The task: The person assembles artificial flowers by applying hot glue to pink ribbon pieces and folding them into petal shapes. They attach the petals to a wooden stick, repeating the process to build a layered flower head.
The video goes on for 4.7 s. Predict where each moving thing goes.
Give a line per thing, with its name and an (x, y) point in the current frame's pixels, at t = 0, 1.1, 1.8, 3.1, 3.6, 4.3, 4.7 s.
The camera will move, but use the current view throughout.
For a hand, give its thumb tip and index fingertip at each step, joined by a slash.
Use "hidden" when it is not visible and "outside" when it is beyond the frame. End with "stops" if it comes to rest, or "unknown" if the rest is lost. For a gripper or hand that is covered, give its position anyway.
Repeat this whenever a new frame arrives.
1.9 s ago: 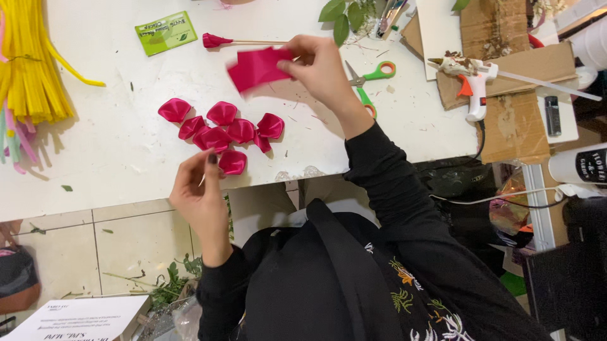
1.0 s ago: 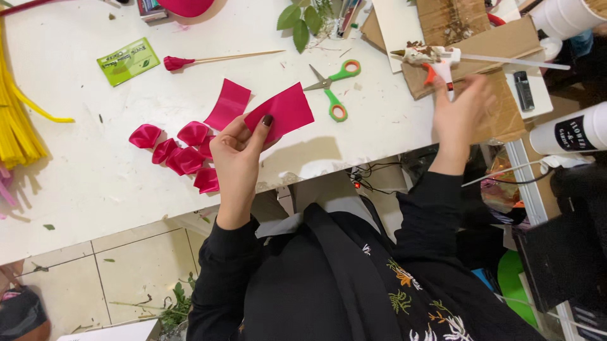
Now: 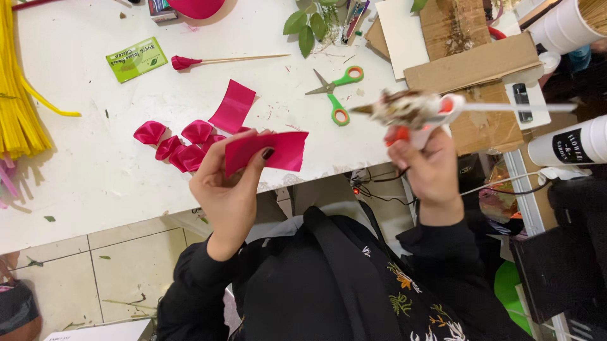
pink satin ribbon piece: (267, 152) (270, 152) (311, 165) (283, 146) (286, 146) (275, 145) (276, 144)
white hot glue gun with orange trigger: (414, 112) (381, 139) (366, 134) (451, 61) (444, 69) stops
left hand: (271, 149)/(251, 132) (271, 152)/(249, 132) (315, 169)/(311, 151) (280, 143)/(282, 131) (283, 142)/(280, 128) (279, 140)/(283, 126) (274, 140)/(280, 129)
right hand: (399, 142)/(401, 128) (386, 155)/(369, 154) (368, 146)/(366, 140) (452, 73)/(458, 72) (348, 127)/(344, 121) (311, 134)/(302, 135) (312, 134)/(309, 138)

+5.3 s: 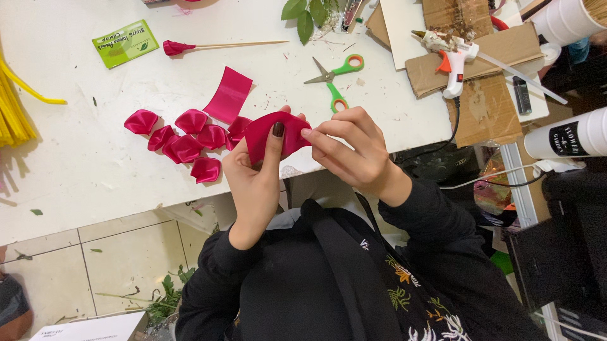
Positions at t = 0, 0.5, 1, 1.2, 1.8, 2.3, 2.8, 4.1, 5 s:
pink satin ribbon piece: (277, 134) (272, 130) (276, 132) (276, 133) (271, 133) (274, 136) (274, 135) (283, 107) (287, 108)
left hand: (279, 126)/(288, 116) (303, 125)/(296, 117) (304, 120)/(296, 114) (303, 120)/(295, 119) (299, 119)/(291, 124) (296, 121)/(291, 125) (297, 123)/(291, 125) (285, 124)/(294, 130) (292, 129)/(293, 123)
right hand: (320, 128)/(308, 135) (311, 136)/(303, 141) (304, 134)/(311, 120) (303, 137)/(312, 122) (297, 138)/(323, 124) (298, 134)/(332, 123) (298, 136)/(333, 124) (305, 120)/(343, 120) (302, 121)/(336, 129)

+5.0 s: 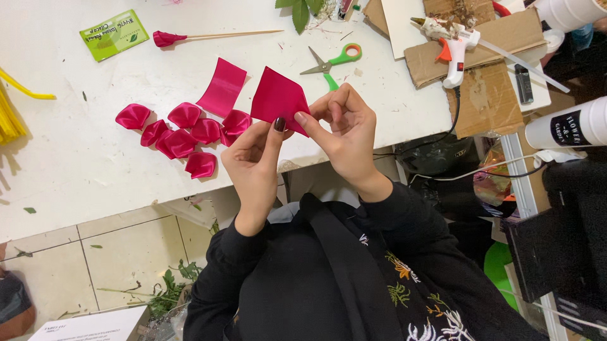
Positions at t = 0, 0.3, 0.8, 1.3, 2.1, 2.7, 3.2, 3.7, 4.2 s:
pink satin ribbon piece: (280, 101) (281, 102) (280, 103) (282, 104) (295, 115) (295, 138) (296, 145) (295, 142) (297, 148)
left hand: (286, 123)/(287, 117) (286, 125)/(287, 118) (285, 126)/(287, 119) (284, 127)/(287, 121) (294, 131)/(298, 132) (281, 130)/(293, 125) (281, 134)/(294, 130) (277, 130)/(295, 122) (305, 128)/(301, 116)
right hand: (296, 115)/(330, 122) (298, 114)/(324, 123) (296, 114)/(320, 123) (296, 114)/(319, 122) (321, 104)/(318, 87) (310, 123)/(305, 123) (312, 126)/(304, 135) (332, 129)/(301, 129) (351, 122)/(306, 131)

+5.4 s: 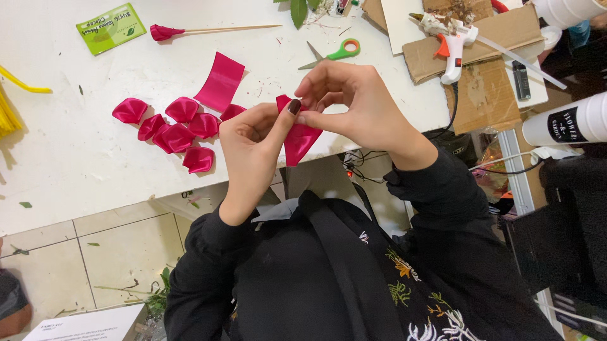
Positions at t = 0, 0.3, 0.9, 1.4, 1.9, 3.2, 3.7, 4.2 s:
pink satin ribbon piece: (298, 134) (292, 130) (296, 68) (294, 74) (298, 79) (298, 81) (296, 83) (308, 99)
white hot glue gun with orange trigger: (451, 37) (451, 37) (451, 37) (451, 37) (451, 37) (451, 37) (450, 36) (469, 45)
left hand: (294, 106)/(301, 117) (275, 101)/(289, 91) (297, 106)/(286, 75) (281, 86)/(283, 75) (287, 91)/(288, 83) (282, 95)/(282, 83) (279, 99)/(276, 84) (293, 108)/(285, 94)
right hand: (296, 115)/(300, 99) (291, 108)/(291, 77) (320, 59)/(328, 52) (315, 71)/(327, 67) (315, 76)/(348, 77) (370, 68)/(349, 71) (451, 55)/(453, 52) (458, 70)/(455, 56)

